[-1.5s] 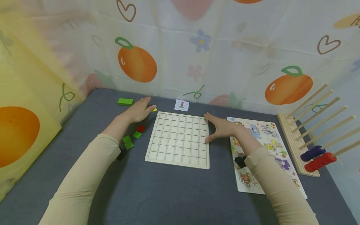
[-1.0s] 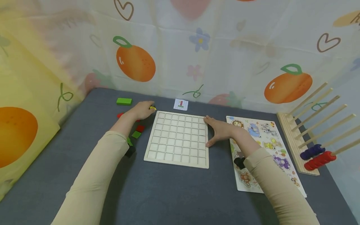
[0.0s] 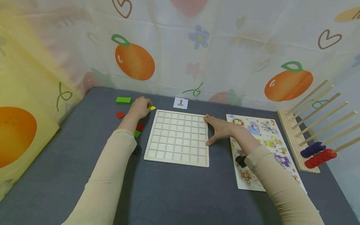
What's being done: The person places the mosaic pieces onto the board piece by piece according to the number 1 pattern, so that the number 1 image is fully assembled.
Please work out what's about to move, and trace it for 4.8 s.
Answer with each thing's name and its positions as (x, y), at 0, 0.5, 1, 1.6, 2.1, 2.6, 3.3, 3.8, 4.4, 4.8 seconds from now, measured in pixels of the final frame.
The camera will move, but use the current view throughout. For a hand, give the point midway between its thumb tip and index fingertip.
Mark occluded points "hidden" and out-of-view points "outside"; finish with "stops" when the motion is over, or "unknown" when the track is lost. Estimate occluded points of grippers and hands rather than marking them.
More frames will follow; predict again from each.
yellow mosaic piece: (152, 108) (150, 108) (151, 107) (159, 107) (166, 111) (172, 116) (175, 121) stops
left hand: (149, 108) (147, 109) (148, 105) (155, 106) (162, 110) (168, 115) (171, 120) (171, 120) (171, 121) (164, 115)

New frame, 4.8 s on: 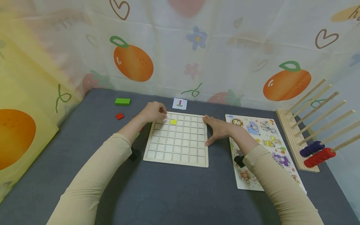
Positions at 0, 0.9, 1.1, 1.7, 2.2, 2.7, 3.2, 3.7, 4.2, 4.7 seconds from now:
red square mosaic tile: (120, 116) (120, 116) (120, 116) (120, 116) (120, 116) (118, 116) (119, 116) (125, 112) (138, 112) (151, 113)
left hand: (163, 116) (125, 105) (121, 107) (117, 115) (117, 116) (116, 117) (116, 115) (123, 111) (136, 111) (148, 112)

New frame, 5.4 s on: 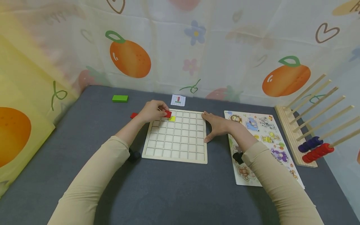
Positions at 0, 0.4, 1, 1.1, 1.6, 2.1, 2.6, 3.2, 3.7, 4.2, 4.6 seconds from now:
red square mosaic tile: (168, 114) (176, 115) (179, 118) stops
left hand: (164, 112) (172, 113) (175, 116) (175, 116) (175, 117) (174, 118) (175, 116) (163, 107) (146, 106) (132, 110) (130, 114)

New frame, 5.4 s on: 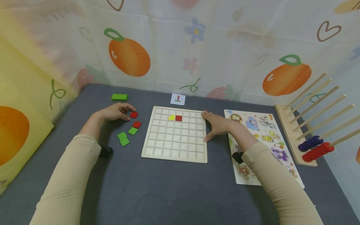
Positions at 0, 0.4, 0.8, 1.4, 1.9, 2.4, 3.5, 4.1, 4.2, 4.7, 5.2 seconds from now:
red square mosaic tile: (134, 114) (133, 115) (132, 113) (137, 111) (147, 111) (161, 115) (178, 124) stops
left hand: (131, 115) (130, 116) (129, 114) (134, 111) (144, 111) (157, 115) (174, 124) (174, 125) (174, 124) (173, 122) (166, 116)

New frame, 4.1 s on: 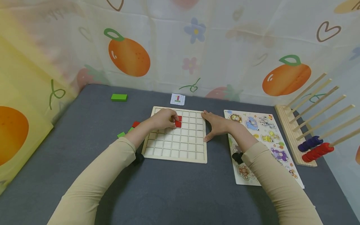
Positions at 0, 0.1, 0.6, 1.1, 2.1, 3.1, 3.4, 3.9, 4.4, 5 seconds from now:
left hand: (174, 125) (174, 125) (173, 122) (165, 116) (138, 115) (135, 124) (135, 124) (134, 123) (135, 122) (137, 120)

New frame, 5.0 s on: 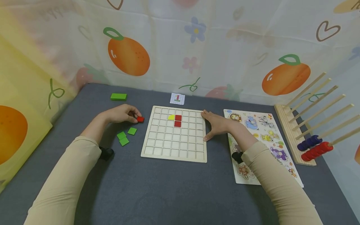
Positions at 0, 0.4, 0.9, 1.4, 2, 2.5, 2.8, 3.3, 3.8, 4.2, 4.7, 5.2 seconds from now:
red square mosaic tile: (140, 119) (145, 118) (155, 120) (165, 124) (174, 128) (176, 130) stops
left hand: (137, 120) (141, 119) (151, 121) (161, 125) (169, 128) (171, 130) (172, 130) (173, 130) (171, 126) (168, 123) (156, 117) (139, 122)

